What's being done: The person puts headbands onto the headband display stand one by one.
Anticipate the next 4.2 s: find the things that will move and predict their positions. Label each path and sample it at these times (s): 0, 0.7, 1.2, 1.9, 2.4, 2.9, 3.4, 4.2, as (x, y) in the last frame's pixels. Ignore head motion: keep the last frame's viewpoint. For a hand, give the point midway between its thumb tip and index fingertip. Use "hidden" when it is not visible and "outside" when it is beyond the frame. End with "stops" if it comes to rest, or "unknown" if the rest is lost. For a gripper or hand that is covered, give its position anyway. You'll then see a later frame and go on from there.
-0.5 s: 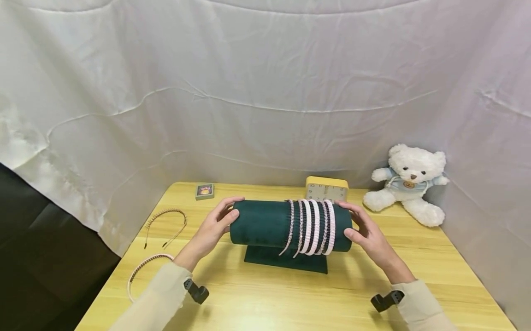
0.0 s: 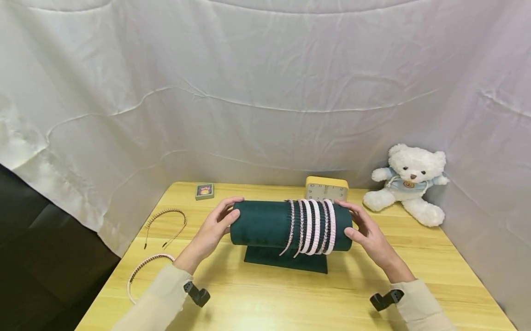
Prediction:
left hand: (242, 205) (233, 203) (178, 219) (155, 250) (152, 260) stops

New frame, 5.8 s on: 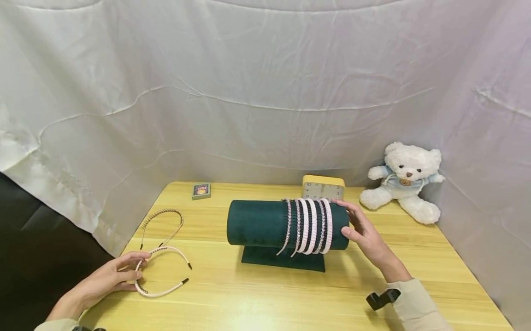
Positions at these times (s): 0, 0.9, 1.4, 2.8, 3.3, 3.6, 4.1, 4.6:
wide pale pink toothed headband: (139, 264) (138, 262) (143, 260) (187, 239) (210, 228) (218, 225) (223, 223) (227, 219)
left hand: (150, 264) (148, 259) (151, 249) (194, 223) (215, 213) (223, 212) (228, 210) (233, 203)

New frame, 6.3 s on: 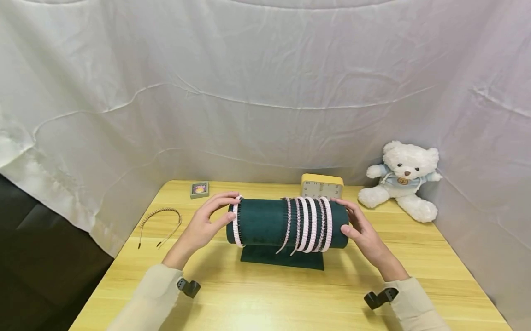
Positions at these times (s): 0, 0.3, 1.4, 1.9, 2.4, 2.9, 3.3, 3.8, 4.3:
wide pale pink toothed headband: (236, 218) (241, 218) (251, 218) (261, 219) (267, 219) stops
left hand: (239, 209) (245, 206) (255, 208) (263, 209) (272, 210) (273, 210) (262, 205) (215, 203) (168, 210)

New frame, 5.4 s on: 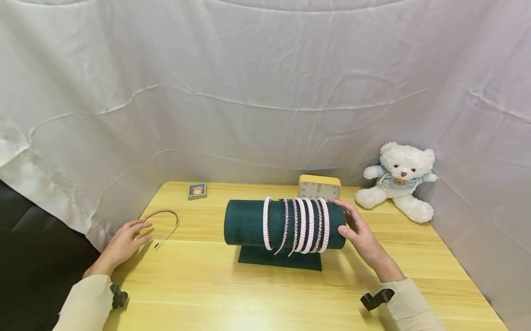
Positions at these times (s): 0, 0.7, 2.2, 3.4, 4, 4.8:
thin pink and black wavy headband: (158, 211) (158, 212) (161, 228) (162, 230) (160, 236) (161, 239)
left hand: (154, 230) (150, 225) (162, 232) (169, 231) (168, 230) (165, 235)

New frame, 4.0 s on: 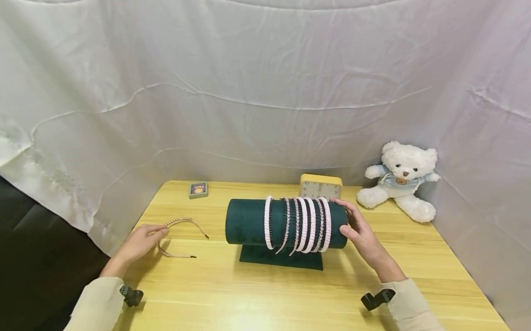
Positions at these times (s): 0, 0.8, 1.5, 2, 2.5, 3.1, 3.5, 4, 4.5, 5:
thin pink and black wavy headband: (162, 234) (162, 238) (161, 246) (159, 246) (160, 241) (171, 236) (179, 230) (193, 224) (211, 220) (223, 220)
left hand: (169, 229) (167, 233) (171, 237) (168, 236) (168, 228) (180, 221) (187, 213) (200, 208) (218, 205) (230, 205)

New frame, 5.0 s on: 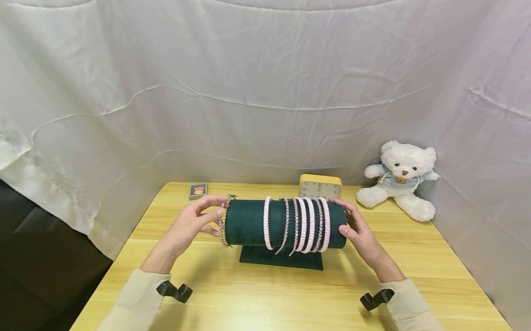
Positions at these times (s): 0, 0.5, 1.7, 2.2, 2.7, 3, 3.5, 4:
thin pink and black wavy headband: (222, 221) (227, 221) (229, 222) (240, 222) (251, 222) stops
left hand: (229, 206) (235, 205) (236, 209) (246, 209) (258, 209) (260, 209) (259, 208) (243, 211)

